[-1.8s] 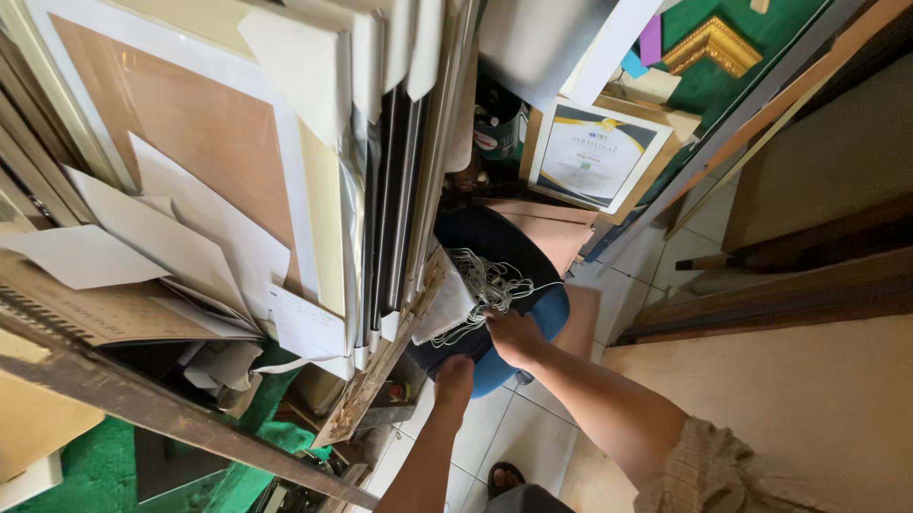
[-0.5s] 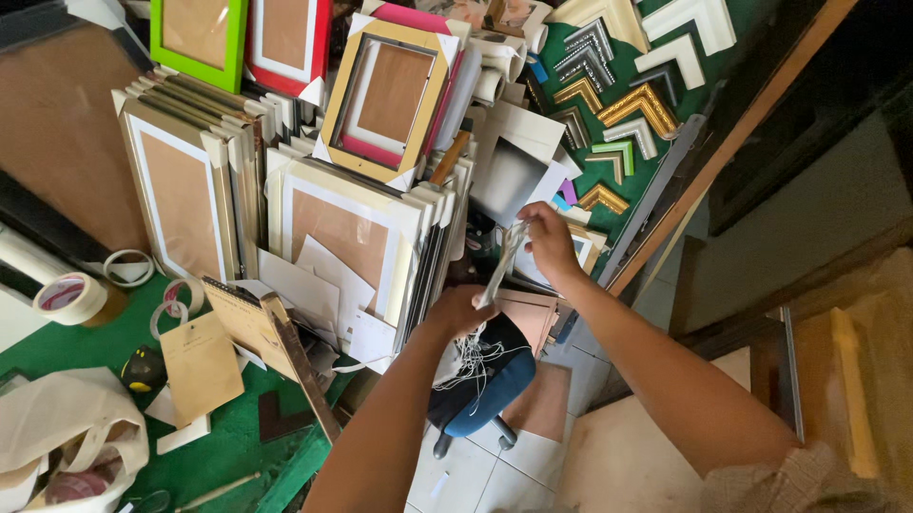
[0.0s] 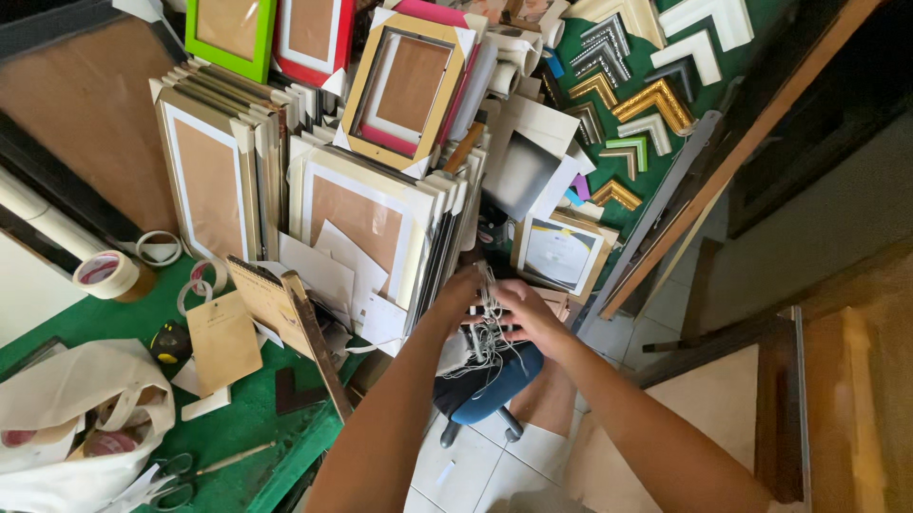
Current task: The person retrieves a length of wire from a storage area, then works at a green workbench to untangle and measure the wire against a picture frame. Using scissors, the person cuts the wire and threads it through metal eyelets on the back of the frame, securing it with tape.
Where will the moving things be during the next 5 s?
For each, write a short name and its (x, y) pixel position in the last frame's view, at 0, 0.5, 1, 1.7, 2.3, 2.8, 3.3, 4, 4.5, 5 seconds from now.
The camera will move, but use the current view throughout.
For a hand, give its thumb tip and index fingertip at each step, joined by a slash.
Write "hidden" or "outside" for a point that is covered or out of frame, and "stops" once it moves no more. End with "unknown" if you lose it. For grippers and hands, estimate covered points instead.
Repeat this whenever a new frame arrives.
white cord bundle: (488, 313) (488, 298) (480, 284) (488, 303) (468, 324) (473, 315) (475, 314) (460, 323) (460, 323) (485, 321)
left hand: (484, 270)/(478, 268) (480, 313)/(477, 317) (424, 388)/(412, 399) (478, 296)/(473, 282) (493, 350)/(489, 343) (502, 345)/(501, 316) (468, 297)/(476, 307) (428, 407)/(435, 406) (440, 384)/(442, 379) (482, 307)/(488, 311)
right hand: (491, 283)/(499, 283) (507, 227)/(485, 239) (523, 174)/(512, 174) (490, 225)/(493, 235) (517, 341)/(509, 333) (506, 323)/(507, 337) (532, 235)/(530, 252) (448, 355)/(442, 352) (453, 363)/(460, 373) (552, 224)/(552, 229)

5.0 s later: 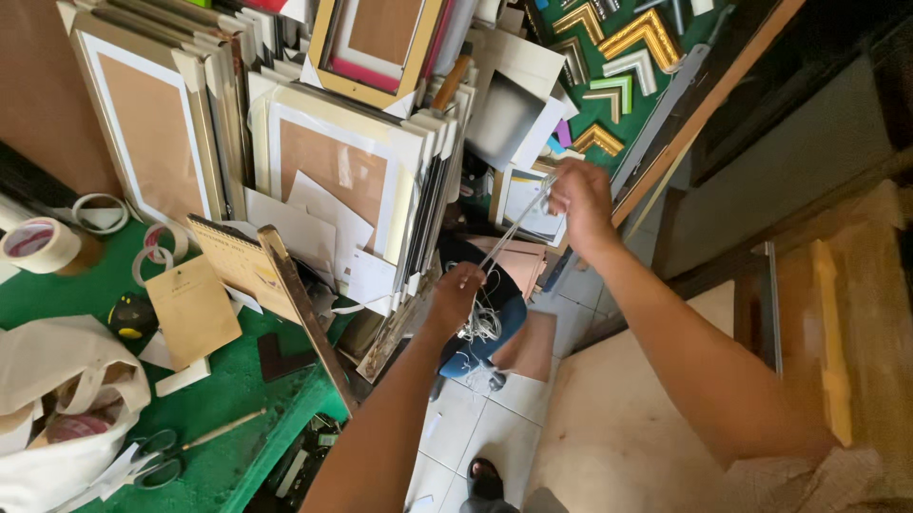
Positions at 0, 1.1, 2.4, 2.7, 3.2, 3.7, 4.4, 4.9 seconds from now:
white cord bundle: (485, 285) (488, 260) (502, 279) (505, 286) (504, 284) (458, 302) (409, 350) (491, 319)
left hand: (477, 270)/(484, 274) (496, 123)/(506, 120) (486, 207)/(463, 174) (513, 169)/(517, 186) (510, 156)/(518, 169) (339, 237)/(325, 251) (149, 423)/(116, 418) (370, 442)/(373, 449)
right hand: (558, 178)/(559, 184) (493, 291)/(493, 261) (522, 166)/(511, 181) (518, 164)/(516, 180) (494, 213)/(503, 173) (463, 292)/(467, 292) (398, 328)/(394, 323) (521, 323)/(520, 326)

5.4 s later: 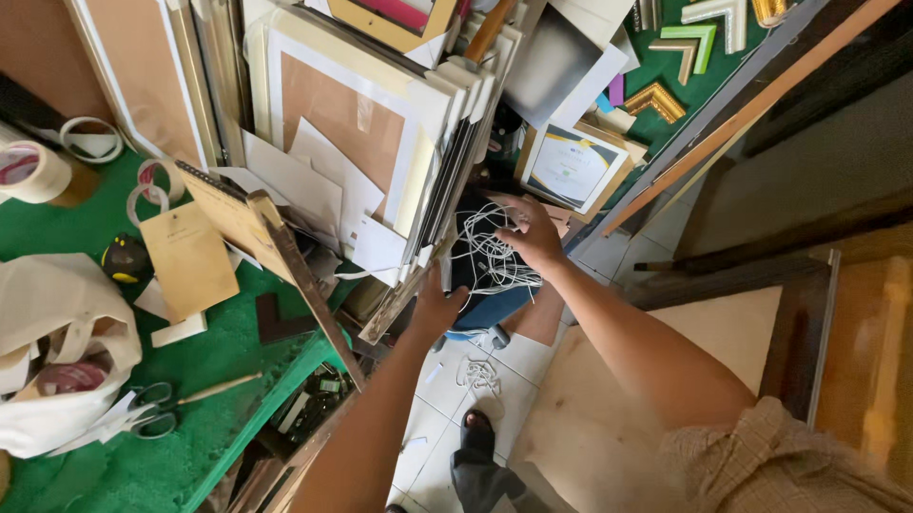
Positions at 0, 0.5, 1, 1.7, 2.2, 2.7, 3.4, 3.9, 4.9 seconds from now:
white cord bundle: (494, 256) (483, 285) (494, 346) outside outside outside outside outside outside
loose tangle of white cord: (489, 245) (464, 266) (464, 266) (464, 266) (464, 266) hidden hidden hidden hidden
left hand: (466, 285)/(437, 260) (457, 328)/(449, 319) (445, 370)/(449, 378) outside/(354, 503) outside outside outside outside outside
right hand: (496, 227)/(509, 193) (469, 339)/(462, 334) (423, 412)/(416, 407) (362, 431)/(335, 452) outside outside outside outside outside

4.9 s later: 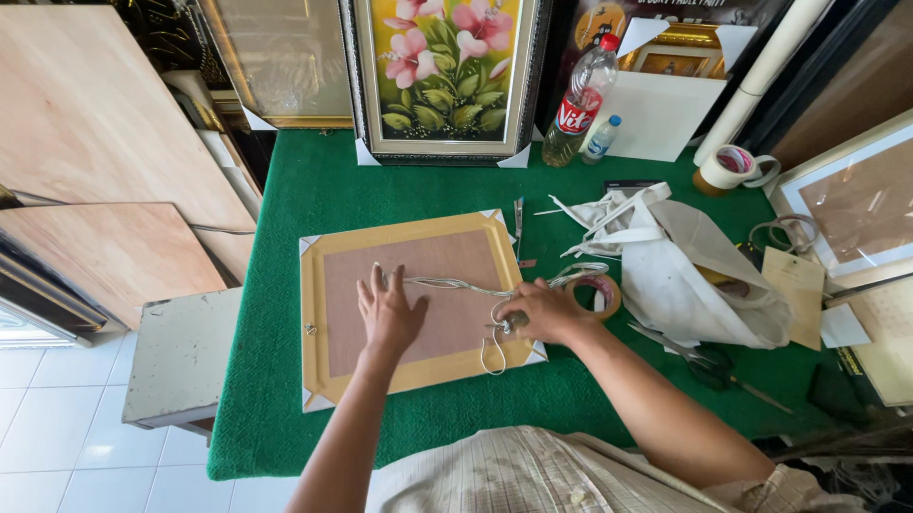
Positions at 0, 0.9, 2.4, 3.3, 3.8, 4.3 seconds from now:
white cord bundle: (492, 299) (462, 291) (473, 293) (474, 286) (477, 282) (473, 289)
left hand: (426, 302)/(401, 267) (431, 296)/(432, 282) (454, 290)/(457, 289) (464, 278)/(464, 271) stops
right hand: (518, 333)/(502, 323) (502, 316)/(497, 302) (473, 284)/(480, 267) (472, 266)/(491, 262) (476, 270)/(497, 253) (479, 274)/(486, 269)

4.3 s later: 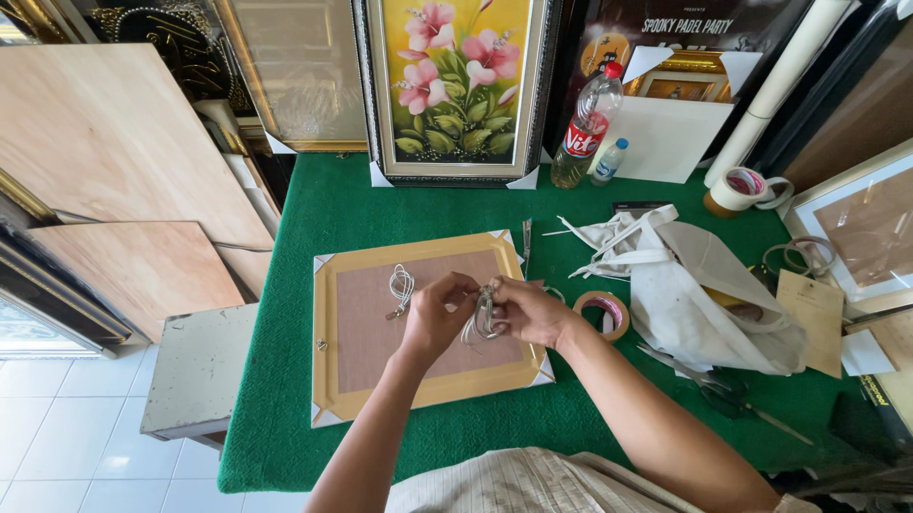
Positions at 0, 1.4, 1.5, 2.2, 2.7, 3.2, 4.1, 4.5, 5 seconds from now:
white cord bundle: (481, 311) (477, 308) (478, 308) (489, 315) (489, 315) (489, 303) (495, 310) (496, 299) (498, 311)
left hand: (473, 300)/(475, 289) (474, 306)/(473, 301) (476, 307)/(475, 300) (482, 299)/(476, 294) (473, 296)/(477, 291) (486, 301)/(486, 295) (484, 295)/(480, 294) (495, 301)/(489, 284) (486, 298)/(486, 299)
right hand: (487, 296)/(494, 291) (480, 304)/(495, 294) (482, 305)/(499, 296) (485, 289)/(506, 285) (490, 294)/(512, 276) (495, 296)/(516, 278) (488, 287)/(504, 280) (499, 283)/(518, 271) (494, 290)/(518, 274)

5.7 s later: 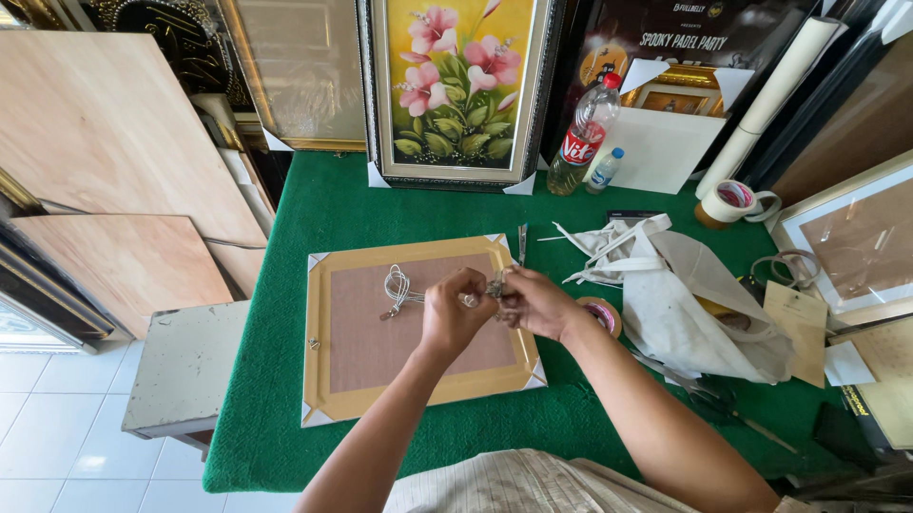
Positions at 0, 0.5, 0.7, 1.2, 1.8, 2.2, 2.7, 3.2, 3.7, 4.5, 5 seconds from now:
white cord bundle: (494, 292) (494, 302) (490, 300) (483, 304) (483, 305) (480, 305) (473, 309) (463, 309) (472, 308) (446, 298) (435, 294)
left hand: (489, 299)/(482, 294) (482, 305)/(484, 294) (473, 298)/(472, 295) (476, 300)/(475, 291) (473, 300)/(468, 298) (471, 305)/(464, 287) (454, 301)/(460, 304) (435, 303)/(422, 273) (456, 301)/(447, 291) (439, 295)/(438, 287) (430, 291)/(429, 298)
right hand: (499, 278)/(506, 279) (485, 293)/(507, 270) (492, 286)/(513, 270) (478, 301)/(492, 261) (486, 297)/(494, 274) (485, 297)/(491, 274) (481, 299)/(494, 282) (482, 310)/(483, 282) (473, 296)/(480, 277) (442, 333)/(445, 278) (463, 292)/(471, 283)

